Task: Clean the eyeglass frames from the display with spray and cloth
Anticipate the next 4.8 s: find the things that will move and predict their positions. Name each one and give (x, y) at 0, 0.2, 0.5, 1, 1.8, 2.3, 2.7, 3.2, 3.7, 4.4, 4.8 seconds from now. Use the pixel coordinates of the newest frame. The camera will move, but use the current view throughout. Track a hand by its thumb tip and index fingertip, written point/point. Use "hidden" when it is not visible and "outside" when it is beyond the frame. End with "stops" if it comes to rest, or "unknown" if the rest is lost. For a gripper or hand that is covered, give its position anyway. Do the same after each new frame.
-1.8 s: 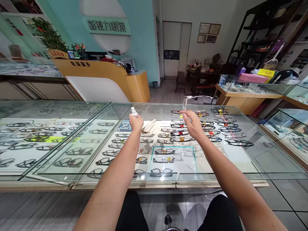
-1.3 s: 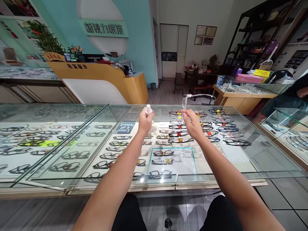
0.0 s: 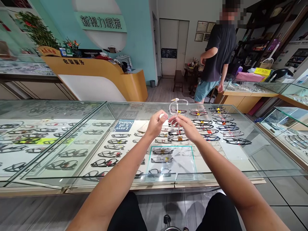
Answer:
clear plastic eyeglasses: (175, 116) (179, 112) (179, 112) (183, 110) (181, 111) (180, 111) (180, 111) (180, 111) (180, 111) (178, 111) (177, 113)
small white spray bottle: (162, 117) (166, 122) (166, 122) (139, 109) (135, 113) stops
cream cleaning cloth: (143, 127) (143, 127) (143, 127) (143, 127) (143, 127) (148, 127) (148, 127) (150, 127) (151, 123) (166, 119) (169, 114)
left hand: (168, 114)/(166, 120) (174, 120)/(168, 125) (175, 120)/(168, 125) (142, 112)/(140, 109) (139, 115)/(130, 108) (151, 125)/(148, 124) (149, 126)/(147, 125) (144, 121)/(146, 120) (144, 111)/(145, 114) (162, 106)/(157, 113) (162, 106)/(158, 112)
right hand: (175, 117)/(170, 123) (179, 113)/(173, 117) (179, 113)/(174, 117) (182, 111)/(177, 114) (181, 113)/(175, 116) (180, 113)/(175, 116) (180, 113)/(175, 116) (180, 113)/(174, 116) (180, 113)/(174, 117) (179, 114)/(172, 118) (176, 116)/(170, 121)

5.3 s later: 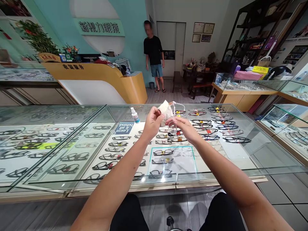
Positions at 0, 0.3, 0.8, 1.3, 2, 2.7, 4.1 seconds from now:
cream cleaning cloth: (165, 112) (167, 112) (168, 113) (170, 117) (169, 117) (170, 115) (171, 115)
left hand: (166, 115)/(159, 116) (167, 118)/(163, 119) (169, 113)/(160, 111) (171, 116)/(168, 120) (174, 117)/(169, 117) (175, 119)/(170, 116) (174, 121)/(169, 117)
right hand: (171, 118)/(166, 124) (171, 119)/(167, 126) (170, 121)/(165, 128) (171, 122)/(167, 130) (171, 123)/(168, 132) (174, 121)/(171, 130) (174, 121)/(172, 130)

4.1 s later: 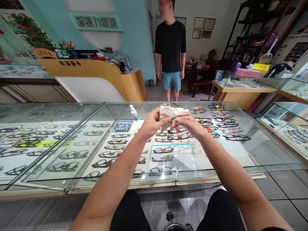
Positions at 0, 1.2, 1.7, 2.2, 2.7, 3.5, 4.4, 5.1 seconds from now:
clear plastic eyeglasses: (173, 119) (176, 108) (175, 110) (175, 110) stops
cream cleaning cloth: (171, 113) (176, 127) (176, 126) (175, 125) (177, 127) (175, 129) stops
left hand: (174, 118)/(168, 114) (177, 116)/(175, 125) (179, 121)/(176, 128) (183, 123)/(179, 123) (176, 116)/(175, 125) (180, 118)/(176, 122) (178, 116)/(175, 122) (176, 115)/(174, 124)
right hand: (175, 118)/(172, 128) (179, 111)/(171, 114) (179, 111)/(172, 116) (177, 112)/(170, 115) (177, 112)/(168, 116) (176, 112)/(165, 114) (177, 114)/(167, 116) (177, 113)/(168, 114)

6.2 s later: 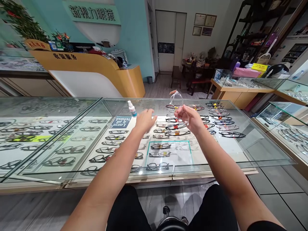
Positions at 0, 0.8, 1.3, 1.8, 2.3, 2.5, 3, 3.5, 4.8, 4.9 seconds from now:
clear plastic eyeglasses: (179, 107) (178, 119) (175, 105) (176, 45) (169, 52) (171, 51) (173, 51) (176, 51) stops
cream cleaning cloth: (152, 123) (147, 118) stops
left hand: (156, 115)/(154, 113) (177, 121)/(170, 105) (173, 108)/(160, 93) (174, 64)/(134, 23) (170, 71)/(137, 42) (167, 69)/(138, 41) (165, 63)/(143, 43) (169, 64)/(143, 43) (169, 62)/(145, 46) (169, 62)/(146, 45)
right hand: (183, 104)/(178, 113) (177, 115)/(177, 125) (196, 89)/(195, 99) (191, 77)/(213, 24) (184, 77)/(194, 37) (186, 77)/(194, 42) (187, 72)/(196, 50) (191, 69)/(202, 45) (190, 71)/(193, 52) (190, 71)/(191, 53)

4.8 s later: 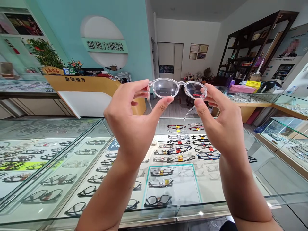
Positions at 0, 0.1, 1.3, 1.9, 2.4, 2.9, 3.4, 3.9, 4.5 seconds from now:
left hand: (175, 97)/(153, 84) (175, 97)/(154, 84) (171, 98)/(154, 88) (176, 99)/(151, 78) (174, 100)/(149, 73) (174, 101)/(148, 67) (176, 101)/(152, 69) (177, 101)/(149, 71) (171, 98)/(149, 71)
right hand: (196, 102)/(197, 84) (196, 103)/(195, 85) (194, 102)/(199, 82) (196, 102)/(207, 74) (197, 102)/(207, 75) (197, 103)/(214, 69) (194, 103)/(207, 75) (198, 102)/(208, 75) (214, 94)/(208, 76)

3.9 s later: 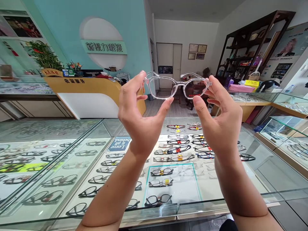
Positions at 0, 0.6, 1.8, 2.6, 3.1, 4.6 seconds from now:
clear plastic eyeglasses: (180, 86) (174, 85) (175, 88) (180, 89) (181, 90) (184, 105)
left hand: (175, 101)/(148, 73) (169, 98)/(147, 72) (171, 101)/(143, 71) (175, 105)/(150, 77) (177, 105)/(151, 74) (175, 100)/(166, 96)
right hand: (195, 102)/(204, 75) (210, 94)/(204, 77) (209, 94)/(205, 81) (213, 90)/(208, 85) (213, 89)/(209, 87) (184, 105)/(184, 108)

